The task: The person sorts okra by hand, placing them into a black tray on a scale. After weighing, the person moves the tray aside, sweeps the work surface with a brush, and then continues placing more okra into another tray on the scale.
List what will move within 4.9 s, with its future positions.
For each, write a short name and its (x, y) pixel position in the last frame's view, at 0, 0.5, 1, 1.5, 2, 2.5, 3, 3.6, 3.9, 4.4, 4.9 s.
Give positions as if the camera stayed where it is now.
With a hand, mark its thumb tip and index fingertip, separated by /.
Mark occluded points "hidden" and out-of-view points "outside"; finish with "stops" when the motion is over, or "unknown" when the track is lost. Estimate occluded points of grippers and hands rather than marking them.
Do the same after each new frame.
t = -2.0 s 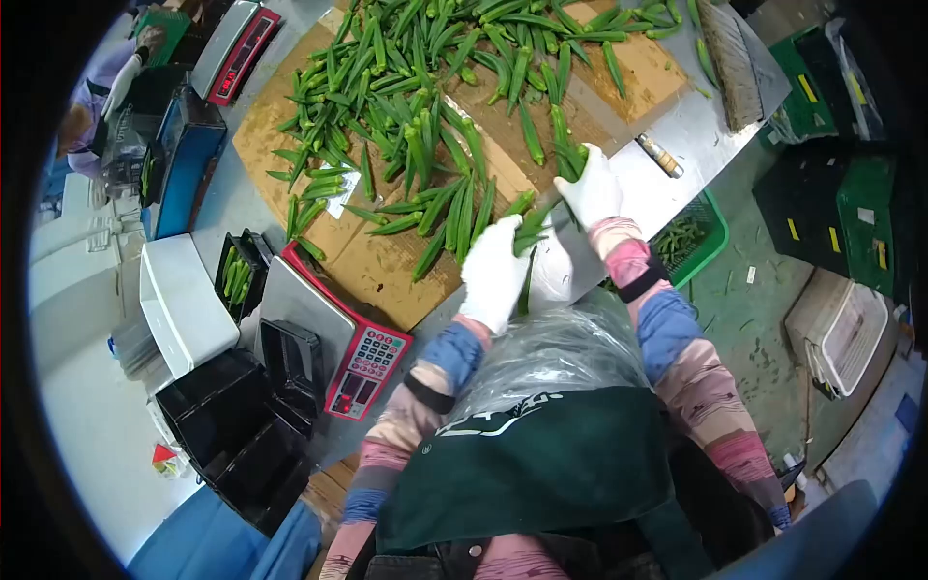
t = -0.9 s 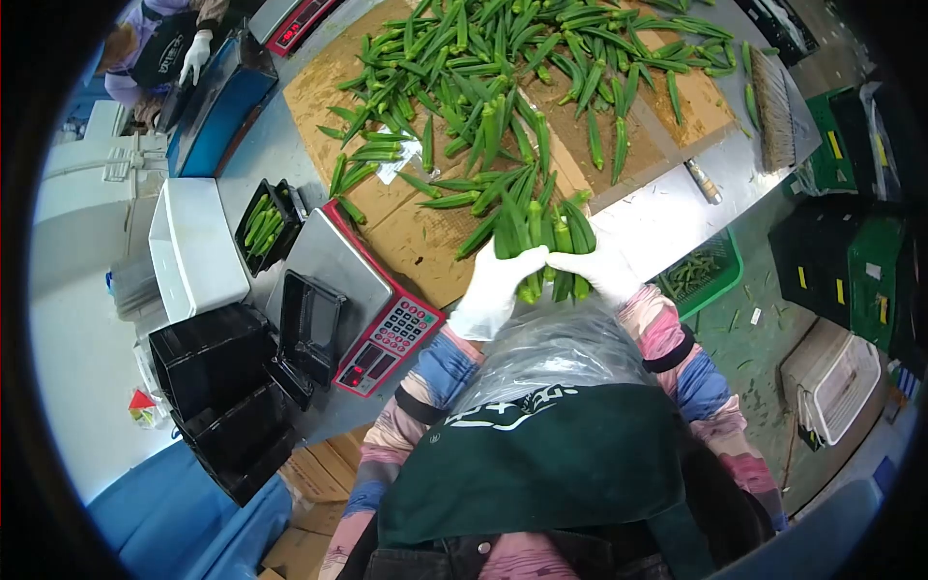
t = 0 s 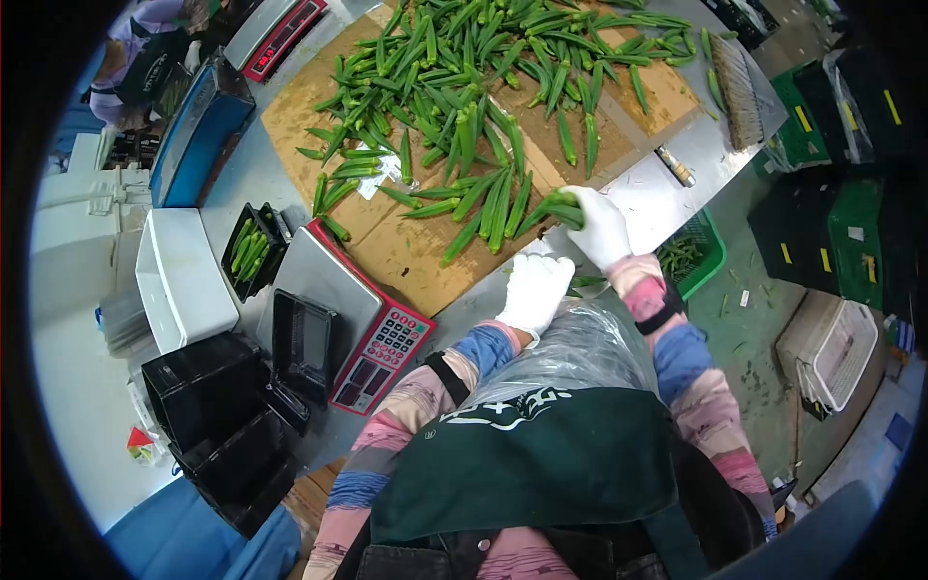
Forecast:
bunch of green okra: (577, 284) (476, 262) (360, 287) (316, 327) stops
bunch of green okra: (555, 212) (550, 237) hidden hidden hidden hidden hidden hidden hidden hidden hidden
left hand: (554, 276)/(557, 268) (480, 271)/(487, 241) (295, 321)/(296, 287) (228, 395)/(232, 373) (277, 408)/(274, 401) (284, 373)/(270, 372) (398, 369)/(379, 351) (293, 389)/(286, 388) (306, 388)/(300, 383) (283, 344)/(262, 338) (273, 360)/(261, 353)
right hand: (571, 223)/(565, 192) (535, 240)/(525, 228) (327, 304)/(328, 288) (368, 306)/(364, 314) (481, 275)/(473, 279) (478, 276)/(471, 281) (437, 327)/(413, 295) (578, 289)/(578, 262) (525, 297)/(521, 279) (477, 201)/(469, 188) (316, 327)/(291, 309)

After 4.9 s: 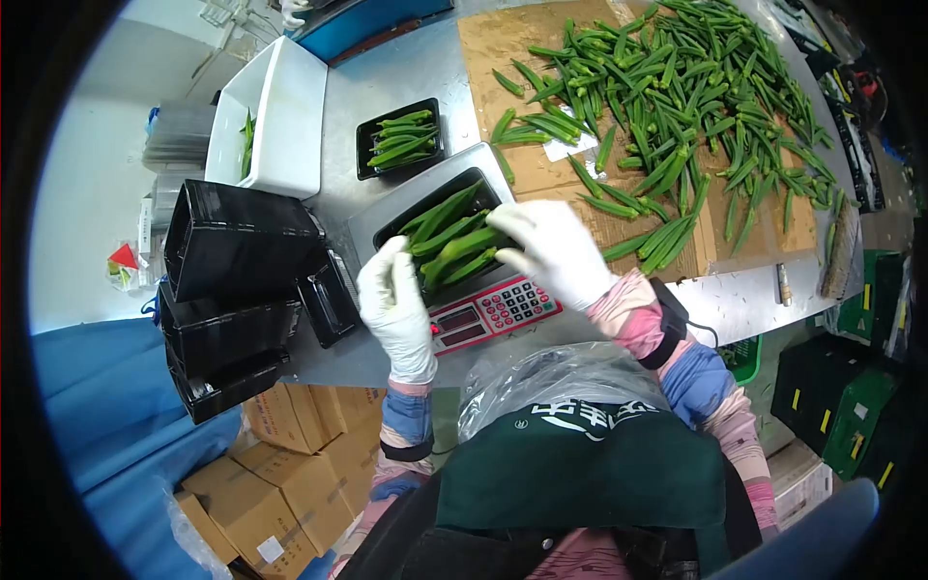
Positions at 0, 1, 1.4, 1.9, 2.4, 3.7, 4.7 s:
black plastic tray: (439, 235) (394, 147) (393, 107) (385, 62) (385, 62) (385, 62) hidden
black plastic tray: (328, 300) (328, 300) (328, 300) (328, 300) (344, 289) (439, 256) (439, 256)
bunch of green okra: (447, 236) (393, 149) (392, 105) (387, 59) (387, 59) (387, 59) hidden
bunch of green okra: hidden (668, 242) (668, 242) (668, 242) (686, 241) (782, 233) (730, 205)
left hand: (407, 259)/(395, 244) (361, 170)/(365, 168) (356, 135)/(366, 132) (314, 168)/(306, 162) (356, 301)/(363, 305) (658, 206)/(651, 184) (679, 166)/(667, 161)
right hand: (505, 253)/(496, 219) (586, 283)/(582, 278) (586, 271)/(584, 266) (658, 249)/(705, 242) (669, 253)/(688, 240) (778, 218)/(775, 216) (722, 218)/(740, 204)

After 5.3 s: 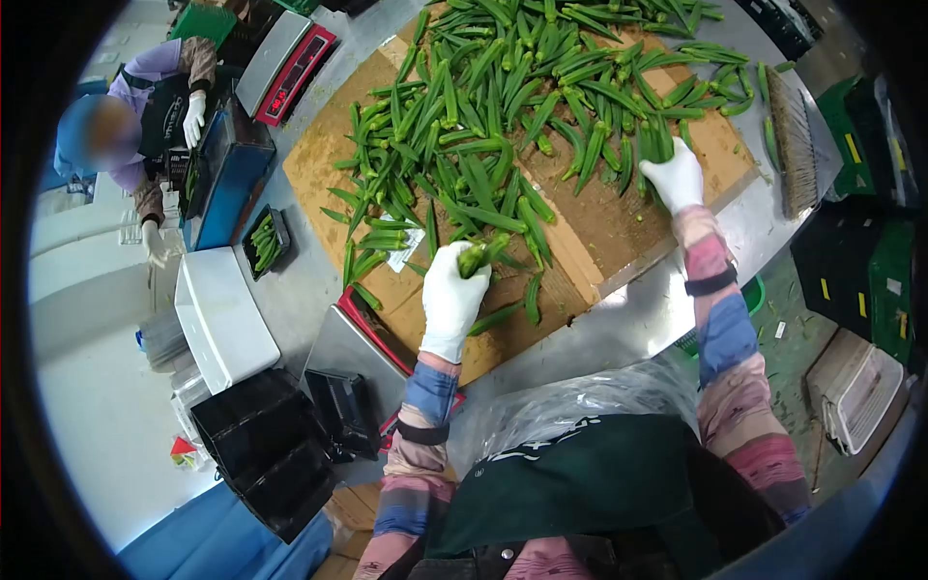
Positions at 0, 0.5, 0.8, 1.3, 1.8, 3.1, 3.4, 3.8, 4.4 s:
black plastic tray: (342, 413) (342, 413) (342, 413) (342, 413) (342, 413) (342, 413) (342, 413) (342, 413) (277, 351)
bunch of green okra: (654, 148) (630, 144) (641, 168) (548, 319) (403, 376) (346, 404) (346, 404) (346, 404) (280, 346)
bunch of green okra: (477, 257) (498, 253) (497, 290) hidden hidden hidden hidden hidden hidden
left hand: (484, 264)/(473, 251) (488, 258)/(485, 239) (501, 275)/(505, 243) (465, 309)/(524, 285) (398, 393)/(366, 355) (327, 439)/(307, 429) (312, 463)/(308, 456) (311, 446)/(307, 439) (281, 375)/(286, 376)
right hand: (642, 163)/(661, 141) (623, 160)/(640, 128) (626, 171)/(630, 150) (573, 288)/(548, 290) (399, 373)/(388, 354) (357, 411)/(330, 408) (535, 321)/(525, 301) (542, 314)/(559, 289) (528, 310)/(555, 295)

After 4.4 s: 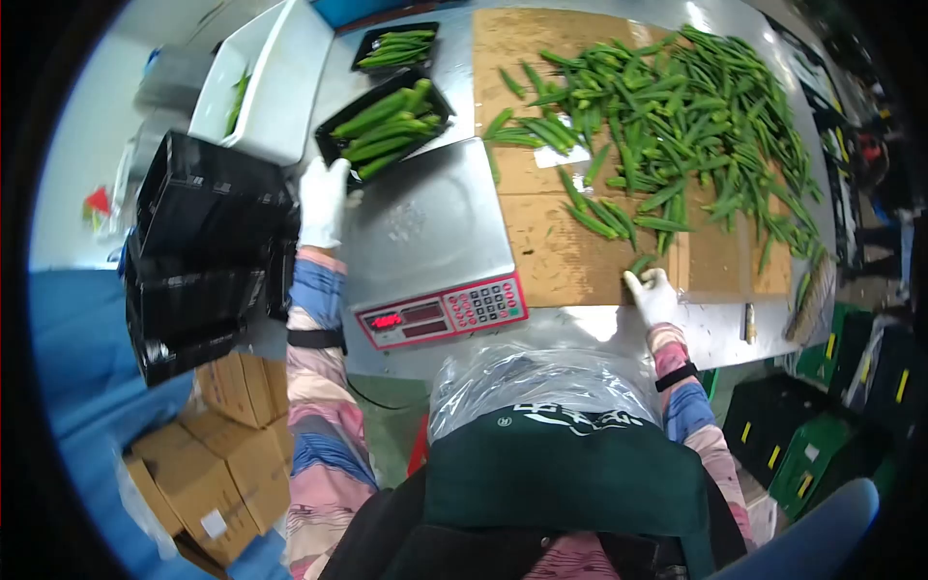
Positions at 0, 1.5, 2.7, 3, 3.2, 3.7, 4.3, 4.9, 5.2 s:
black plastic tray: (384, 128) (379, 109) stops
black plastic tray: hidden (287, 247) (417, 225) (409, 231) stops
bunch of green okra: (384, 128) (383, 105) stops
bunch of green okra: hidden hidden hidden hidden hidden hidden hidden (653, 157) (662, 196)
left hand: (346, 160)/(344, 167) (285, 261)/(279, 263) (485, 239)/(470, 199) (534, 246)/(528, 207) (577, 261)/(580, 224) (599, 260)/(604, 236) (682, 163)/(677, 160) (657, 173)/(656, 159) (663, 198)/(659, 183)
right hand: (626, 277)/(645, 280) (714, 316)/(716, 308) (673, 159)/(677, 154) (726, 336)/(727, 340) (734, 285)/(731, 277) (725, 243)/(723, 240) (715, 191)/(725, 189) (745, 228)/(745, 213) (736, 213)/(733, 201)

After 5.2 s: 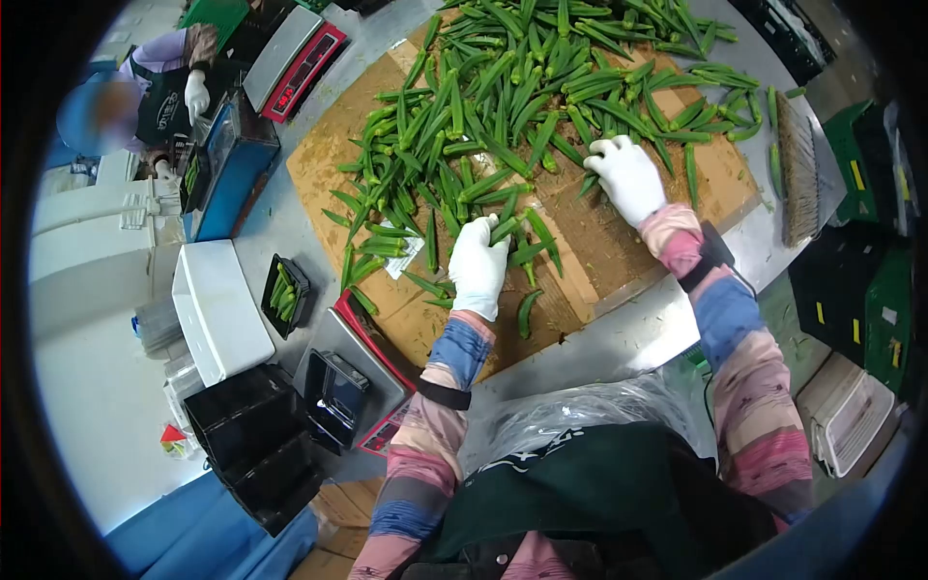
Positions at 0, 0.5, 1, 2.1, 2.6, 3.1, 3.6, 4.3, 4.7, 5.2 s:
bunch of green okra: (500, 232) (552, 276) (453, 287) (405, 273) (467, 290) (396, 276) (425, 234) (425, 306) (487, 330) (476, 352)
bunch of green okra: (592, 174) (683, 157) (663, 148) (531, 220) (591, 299) (593, 254) (505, 233) (483, 265) (559, 318) (524, 358)
left hand: (501, 234)/(489, 220) (560, 287)/(551, 261) (441, 277)/(456, 263) (417, 276)/(408, 267) (461, 304)/(450, 294) (409, 285)/(394, 279) (430, 246)/(401, 236) (421, 312)/(422, 290) (485, 353)/(491, 321) (484, 386)/(485, 364)
right hand: (604, 174)/(591, 163) (662, 174)/(659, 171) (639, 146)/(634, 141) (516, 245)/(525, 228) (595, 313)/(581, 296) (599, 268)/(592, 254) (518, 241)/(514, 218) (478, 271)/(470, 261) (561, 308)/(533, 290) (517, 351)/(504, 336)

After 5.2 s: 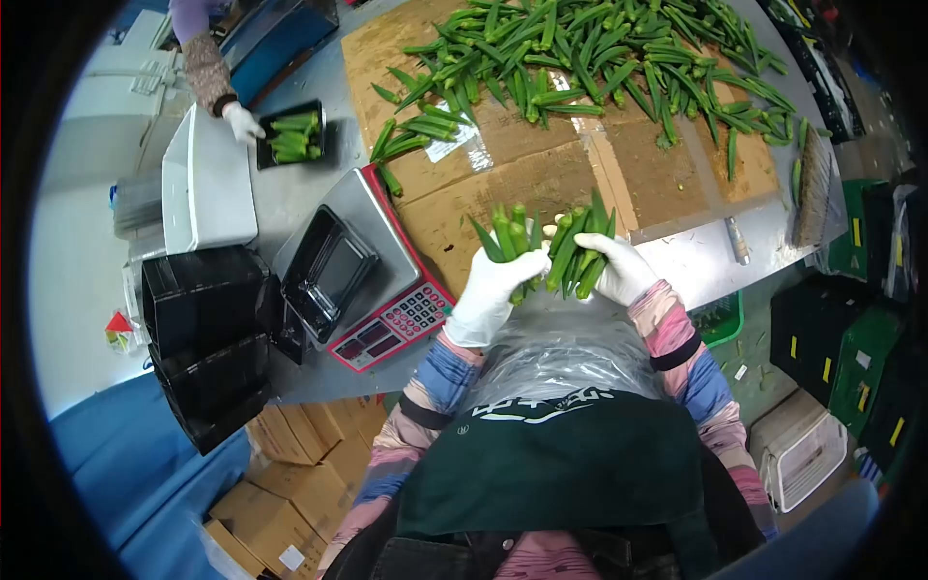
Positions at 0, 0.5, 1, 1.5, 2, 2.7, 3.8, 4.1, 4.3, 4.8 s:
bunch of green okra: (512, 246) (460, 248) (335, 264) stops
green okra pod: hidden hidden (363, 332) (435, 402) (435, 402) (435, 402) (374, 419) (353, 425) (287, 393) hidden
left hand: (544, 258)/(542, 240) (438, 273)/(421, 231) (282, 275)/(280, 246) (313, 391)/(308, 404) (395, 389)/(414, 378) (469, 429)/(480, 422) (443, 382)/(446, 379) (357, 424)/(350, 424) (298, 396)/(284, 398) (318, 281)/(305, 260)
right hand: (580, 234)/(562, 222) (430, 255)/(434, 232) (435, 256)/(433, 225) (574, 229)/(590, 216) (544, 202)/(553, 187) (414, 385)/(394, 389) (416, 382)/(403, 384) (419, 392)/(399, 385) (440, 384)/(431, 378) (481, 223)/(476, 215)

